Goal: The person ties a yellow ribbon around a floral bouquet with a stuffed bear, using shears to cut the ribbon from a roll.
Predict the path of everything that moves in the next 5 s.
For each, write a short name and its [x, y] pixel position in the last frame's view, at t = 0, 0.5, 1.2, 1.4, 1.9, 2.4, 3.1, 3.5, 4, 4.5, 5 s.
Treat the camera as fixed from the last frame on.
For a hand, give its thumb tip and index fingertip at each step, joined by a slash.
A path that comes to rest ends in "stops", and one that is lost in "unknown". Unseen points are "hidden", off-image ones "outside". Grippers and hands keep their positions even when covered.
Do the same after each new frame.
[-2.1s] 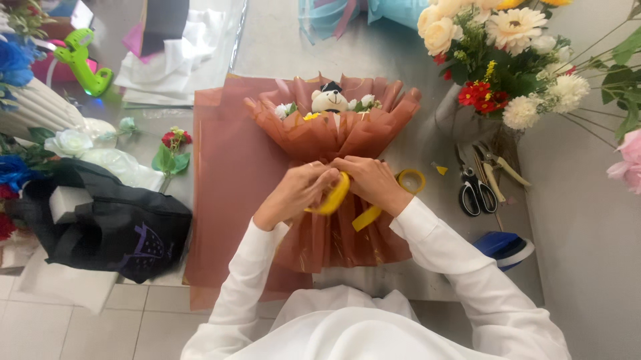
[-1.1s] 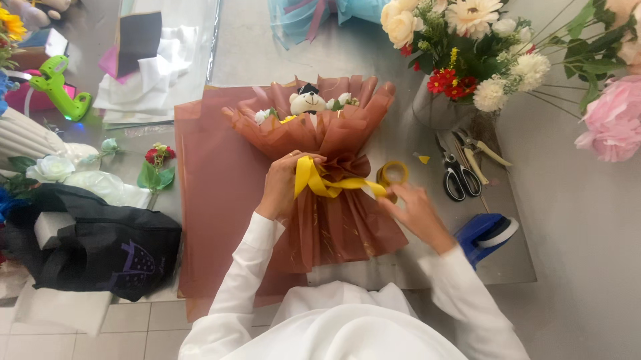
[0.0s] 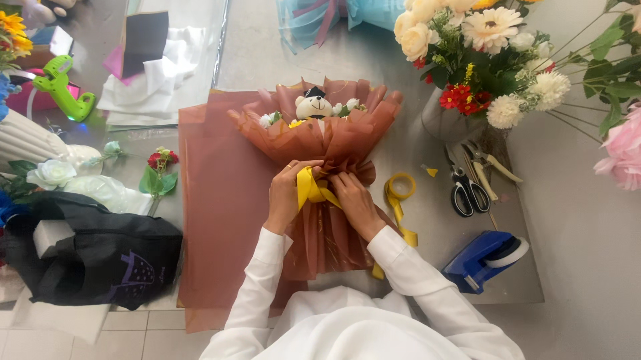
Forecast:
yellow ribbon: [312, 188] [316, 189] [327, 194] [325, 192] [324, 188] [323, 189] [326, 189] [327, 188] [329, 187] stops
left hand: [317, 167]/[322, 162] [324, 173]/[329, 166] [311, 183]/[312, 180] [303, 181]/[304, 178] [292, 178]/[296, 180] [299, 176]/[298, 179] [313, 178]/[303, 174] [314, 184]/[315, 176] [318, 179]/[319, 171] [318, 172]/[319, 166] [313, 170]/[317, 164]
right hand: [336, 185]/[331, 182] [333, 178]/[330, 169] [345, 178]/[336, 171] [344, 174]/[337, 173] [342, 171]/[337, 172] [334, 183]/[330, 184] [338, 180]/[331, 179] [338, 179]/[332, 178] [339, 181]/[332, 178] [347, 204]/[343, 199] [371, 196]/[357, 187]

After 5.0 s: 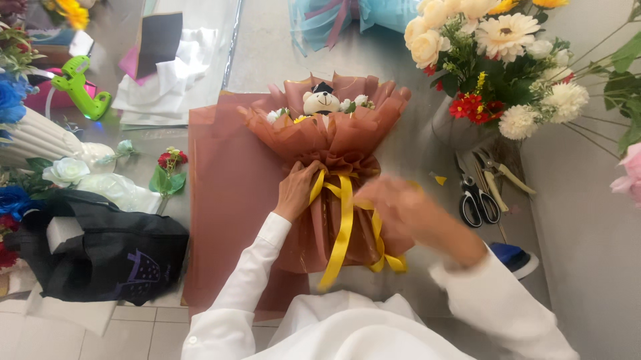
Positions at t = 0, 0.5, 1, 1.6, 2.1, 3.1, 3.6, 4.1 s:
yellow ribbon: [340, 193] [339, 193] [339, 192] [337, 192] [328, 188] [327, 182] [323, 186] [324, 186]
left hand: [318, 176]/[323, 170] [318, 175]/[321, 171] [320, 173]/[320, 169] [322, 172]/[321, 167] [316, 176]/[317, 169] [313, 175]/[314, 180] [313, 173]/[316, 169] [316, 171]/[316, 160]
right hand: [375, 207]/[360, 197] [334, 186]/[327, 184] [354, 166]/[349, 174] [341, 176]/[327, 175] [343, 173]/[327, 155] [324, 162]/[329, 159] [332, 174]/[335, 158] [334, 178]/[331, 158]

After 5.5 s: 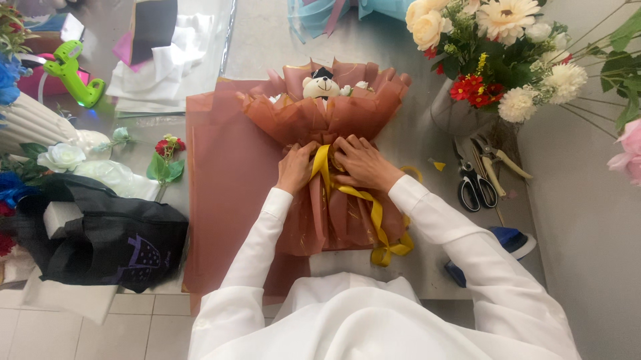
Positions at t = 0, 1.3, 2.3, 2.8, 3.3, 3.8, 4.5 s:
yellow ribbon: [325, 174] [328, 166] [325, 167] [326, 165] [314, 166] [317, 161] [321, 165]
left hand: [317, 157]/[321, 148] [322, 154]/[321, 151] [303, 152]/[301, 144] [300, 152]/[296, 145] [276, 148]/[272, 144] [271, 152]/[279, 150] [275, 162]/[285, 158]
right hand: [333, 175]/[344, 164] [339, 166]/[341, 160] [343, 164]/[336, 161] [343, 166]/[336, 165] [345, 167]/[341, 169] [342, 152]/[346, 151] [356, 156]/[347, 142]

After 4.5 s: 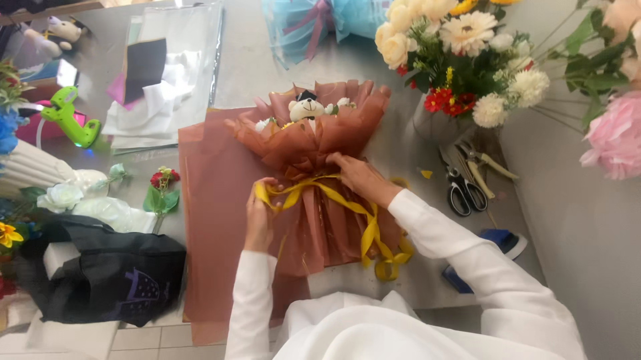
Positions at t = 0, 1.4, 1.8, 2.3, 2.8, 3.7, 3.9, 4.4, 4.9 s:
black-handled scissors: [460, 187] [460, 187] [460, 187] [448, 180] [469, 195] [449, 266] [453, 265] [468, 230] [455, 178]
yellow ribbon: [307, 183] [438, 256] [449, 236] [431, 230] [443, 209] [371, 183] [370, 182] [414, 199] [362, 211]
left hand: [263, 185]/[272, 179] [438, 266]/[440, 261] [450, 247]/[455, 235] [439, 242]/[442, 238] [454, 214]/[454, 212] [461, 213]/[451, 217] [464, 210]/[455, 213] [452, 215]/[458, 200] [396, 323]/[400, 301]
right hand: [340, 172]/[330, 159] [455, 271]/[475, 301] [473, 249]/[475, 243] [455, 188]/[460, 191] [464, 211]/[481, 209] [426, 282]/[447, 276] [435, 279]/[449, 277] [448, 251]/[471, 249] [455, 188]/[480, 175]

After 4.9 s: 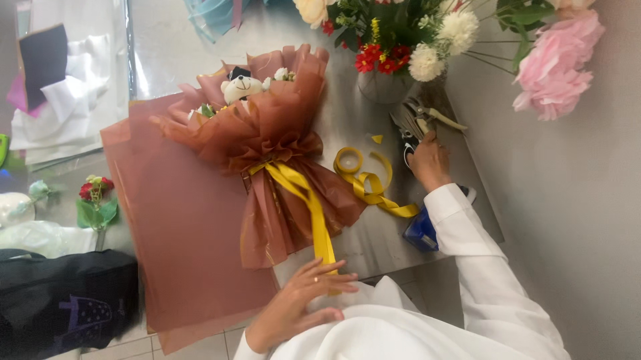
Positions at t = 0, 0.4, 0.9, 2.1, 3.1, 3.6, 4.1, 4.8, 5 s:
bouquet with stuffed bear in brown wrap: [260, 147] [262, 152] [272, 168] [278, 164] stops
yellow ribbon: [379, 198] [379, 198] [365, 169] [342, 199] [352, 190] [333, 186] [247, 180] [260, 190] [269, 189]
left hand: [349, 319]/[354, 292] [249, 200]/[236, 194] [274, 213]/[257, 201] [267, 191]/[265, 182] [271, 183]/[264, 180] [258, 175]/[246, 172] [231, 154]/[234, 157] [103, 102]/[109, 113] [98, 97]/[108, 98]
right hand: [410, 154]/[433, 137] [407, 154]/[423, 147] [360, 154]/[367, 149] [290, 206]/[278, 186] [286, 190]/[291, 179] [269, 172]/[274, 164] [281, 154]/[290, 132] [394, 200]/[389, 202] [411, 212]/[411, 216]

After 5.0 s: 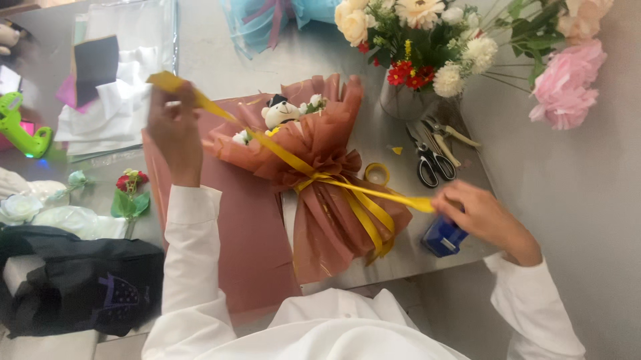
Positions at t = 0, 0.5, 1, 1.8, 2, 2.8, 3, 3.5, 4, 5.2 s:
black-handled scissors: [429, 159] [429, 159] [429, 159] [429, 159] [429, 159] [425, 161] [431, 158] [392, 230] [404, 184] [417, 163]
yellow ribbon: [312, 175] [312, 178] [311, 180] [356, 67] [361, 64] [428, 158] [436, 156] [412, 126] [405, 139] [338, 148]
left hand: [184, 82]/[187, 86] [210, 87]/[214, 105] [187, 92]/[222, 86] [341, 83]/[353, 85] [342, 87]/[365, 98] [421, 140]/[403, 163] [430, 141]/[420, 143] [416, 124]/[398, 129] [415, 139]/[404, 146] [342, 130]/[348, 109]
right hand: [437, 206]/[436, 212] [449, 202]/[453, 200] [447, 214]/[434, 189] [359, 65]/[354, 6] [358, 57]/[359, 43] [422, 173]/[441, 162] [425, 167]/[443, 175] [383, 234]/[386, 226] [395, 188]/[397, 188] [419, 171]/[429, 173]

